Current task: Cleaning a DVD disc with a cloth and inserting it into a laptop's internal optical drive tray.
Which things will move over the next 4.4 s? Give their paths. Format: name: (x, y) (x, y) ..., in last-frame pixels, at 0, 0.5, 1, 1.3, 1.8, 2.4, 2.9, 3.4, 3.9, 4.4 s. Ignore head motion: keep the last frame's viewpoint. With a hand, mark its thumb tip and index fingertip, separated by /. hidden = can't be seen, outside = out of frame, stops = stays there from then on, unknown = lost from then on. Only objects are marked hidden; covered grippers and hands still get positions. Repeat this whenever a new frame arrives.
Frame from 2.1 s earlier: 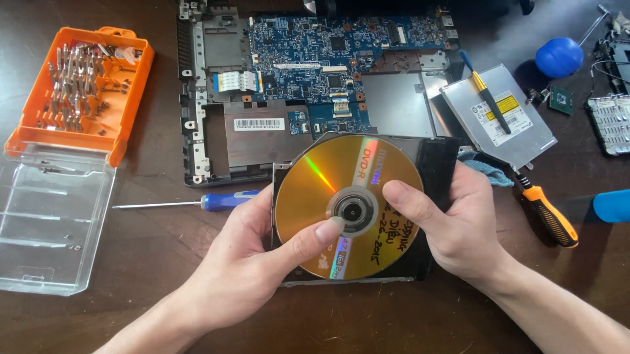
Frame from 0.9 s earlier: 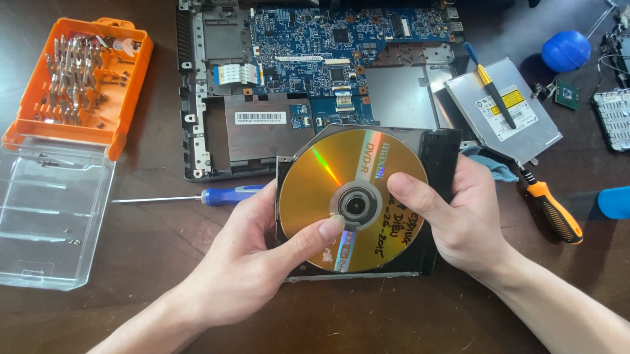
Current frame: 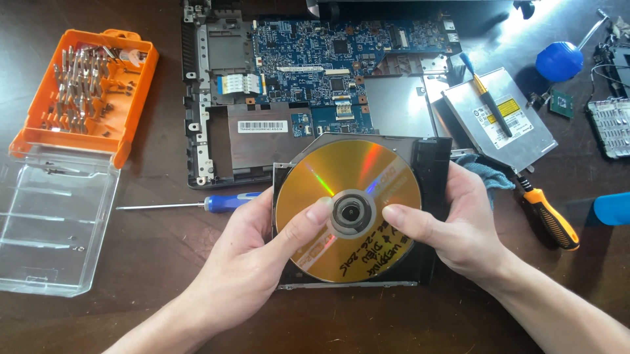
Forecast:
left hand: (322, 208)/(342, 194) (321, 207)/(346, 191) (321, 205)/(346, 195) (321, 201)/(346, 198) (338, 235)/(344, 204) (334, 235)/(341, 199) (329, 227)/(341, 198) (323, 221)/(336, 201) (326, 221)/(339, 190) (322, 216)/(338, 185)
right hand: (389, 209)/(383, 176) (397, 199)/(381, 175) (396, 202)/(382, 182) (397, 203)/(384, 179) (390, 191)/(375, 180) (394, 191)/(380, 171) (397, 197)/(382, 173) (398, 213)/(384, 167) (405, 229)/(388, 170) (399, 195)/(380, 177)

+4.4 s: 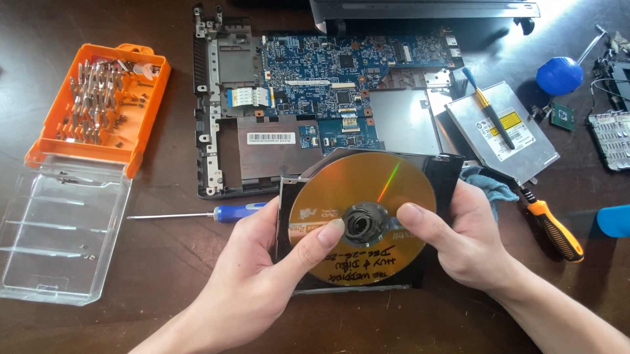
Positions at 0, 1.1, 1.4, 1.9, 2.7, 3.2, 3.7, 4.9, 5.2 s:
gold DVD-R disc with handwriting: (362, 222) (360, 224) (360, 224) (361, 220) (356, 216) (356, 216) (355, 216) (354, 217) (344, 236)
black optical drive tray: (364, 224) (367, 226) (366, 225) (367, 223) (363, 223) (363, 222) (362, 222) (361, 223) (353, 240)
left hand: (332, 229)/(346, 198) (333, 232)/(352, 205) (341, 240)/(351, 208) (341, 248)/(350, 212) (338, 233)/(351, 203) (338, 234)/(350, 203) (333, 232)/(345, 201) (268, 186)/(350, 194) (255, 187)/(353, 200)
right hand: (406, 208)/(386, 189) (399, 208)/(387, 186) (398, 207)/(386, 184) (397, 206)/(386, 181) (392, 193)/(375, 182) (390, 192)/(376, 185) (389, 193)/(377, 187) (420, 175)/(373, 189) (435, 172)/(422, 213)

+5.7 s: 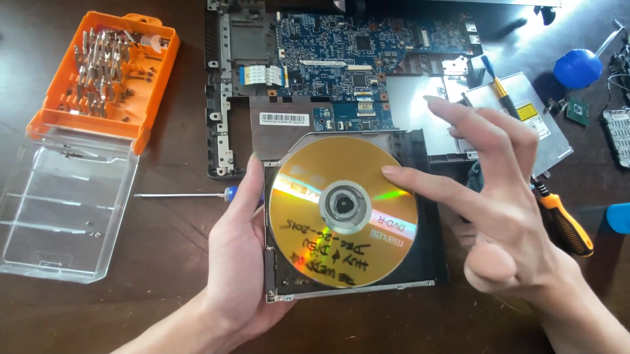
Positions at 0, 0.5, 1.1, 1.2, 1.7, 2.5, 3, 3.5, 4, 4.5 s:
gold DVD-R disc with handwriting: (344, 209) (337, 201) (377, 244) (382, 250) (367, 233) (377, 239) (341, 196) (383, 246) (328, 180) (377, 232)
black optical drive tray: (352, 216) (347, 211) (376, 252) (380, 258) (366, 242) (375, 247) (342, 205) (381, 255) (330, 192) (374, 240)
left hand: (257, 159)/(350, 172) (248, 157)/(342, 172) (302, 176)/(402, 198) (307, 179)/(407, 207) (275, 164)/(379, 189) (299, 179)/(397, 199) (235, 145)/(350, 160) (307, 185)/(407, 200) (218, 141)/(347, 147) (286, 168)/(401, 203)
right hand: (499, 275)/(389, 174) outside/(383, 234) outside/(344, 270) outside/(348, 258) (520, 338)/(385, 189) outside/(352, 241) (489, 339)/(380, 196) outside/(351, 228) (485, 343)/(367, 208) (473, 311)/(364, 188)

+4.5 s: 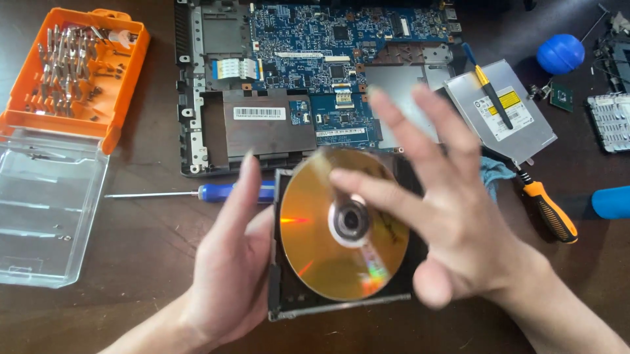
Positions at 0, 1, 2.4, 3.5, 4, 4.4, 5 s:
gold DVD-R disc with handwriting: (345, 223) (334, 210) (348, 224) (336, 222) (355, 210) (418, 219) (404, 236)
black optical drive tray: (346, 232) (334, 221) (346, 235) (335, 230) (318, 211) (312, 193) (311, 189)
left hand: (252, 160)/(374, 193) (217, 149)/(358, 172) (229, 151)/(361, 167) (219, 157)/(353, 171) (215, 151)/(347, 162) (219, 138)/(337, 148) (219, 133)/(327, 141)
right hand: (437, 301)/(337, 179) (445, 284)/(351, 168) (423, 299)/(333, 177) (360, 313)/(345, 179) (413, 291)/(380, 215) (477, 142)/(443, 164) (455, 161)/(481, 228)

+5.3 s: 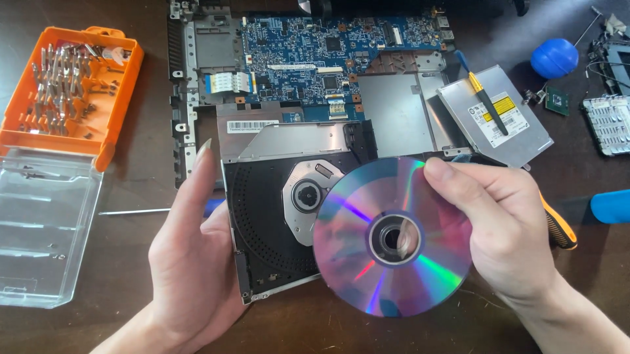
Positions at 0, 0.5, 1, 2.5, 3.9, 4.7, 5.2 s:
gold DVD-R disc with handwriting: (394, 238) (393, 229) (400, 213) (332, 255) (334, 255) (343, 276) (346, 272)
black optical drive tray: (304, 206) (305, 208) (306, 212) (324, 248) (329, 265) (342, 280) (346, 274)
left hand: (209, 154)/(322, 159) (210, 157)/(317, 159) (207, 158)/(319, 164) (235, 176)/(347, 186) (242, 178)/(363, 213) outside/(294, 255) (289, 334)/(299, 259)
right hand: (434, 165)/(444, 223) (432, 159)/(432, 214) (450, 142)/(457, 199) (336, 294)/(332, 196) (355, 306)/(336, 195) (401, 218)/(378, 172) (383, 226)/(377, 193)

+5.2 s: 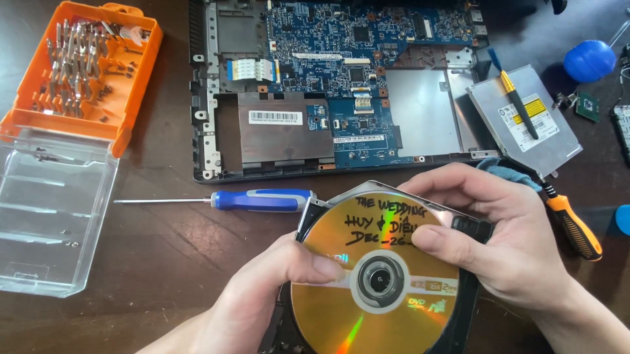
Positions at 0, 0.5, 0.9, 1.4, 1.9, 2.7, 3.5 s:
gold DVD-R disc with handwriting: (377, 278) (374, 278) (375, 277) (373, 277) (370, 270) (350, 240) (353, 237)
black optical drive tray: (377, 281) (375, 281) (375, 280) (373, 280) (371, 275) (357, 254) (359, 250)
left hand: (325, 346)/(333, 264) (326, 256)/(397, 249) (332, 258)/(400, 241) (326, 246)/(402, 241) (310, 235)/(384, 239) (297, 224)/(348, 218) (309, 231)/(373, 214)
right hand: (414, 231)/(405, 195) (414, 227)/(402, 197) (408, 221)/(401, 200) (411, 218)/(403, 204) (488, 188)/(408, 186) (504, 174)/(414, 164) (510, 172)/(407, 163)

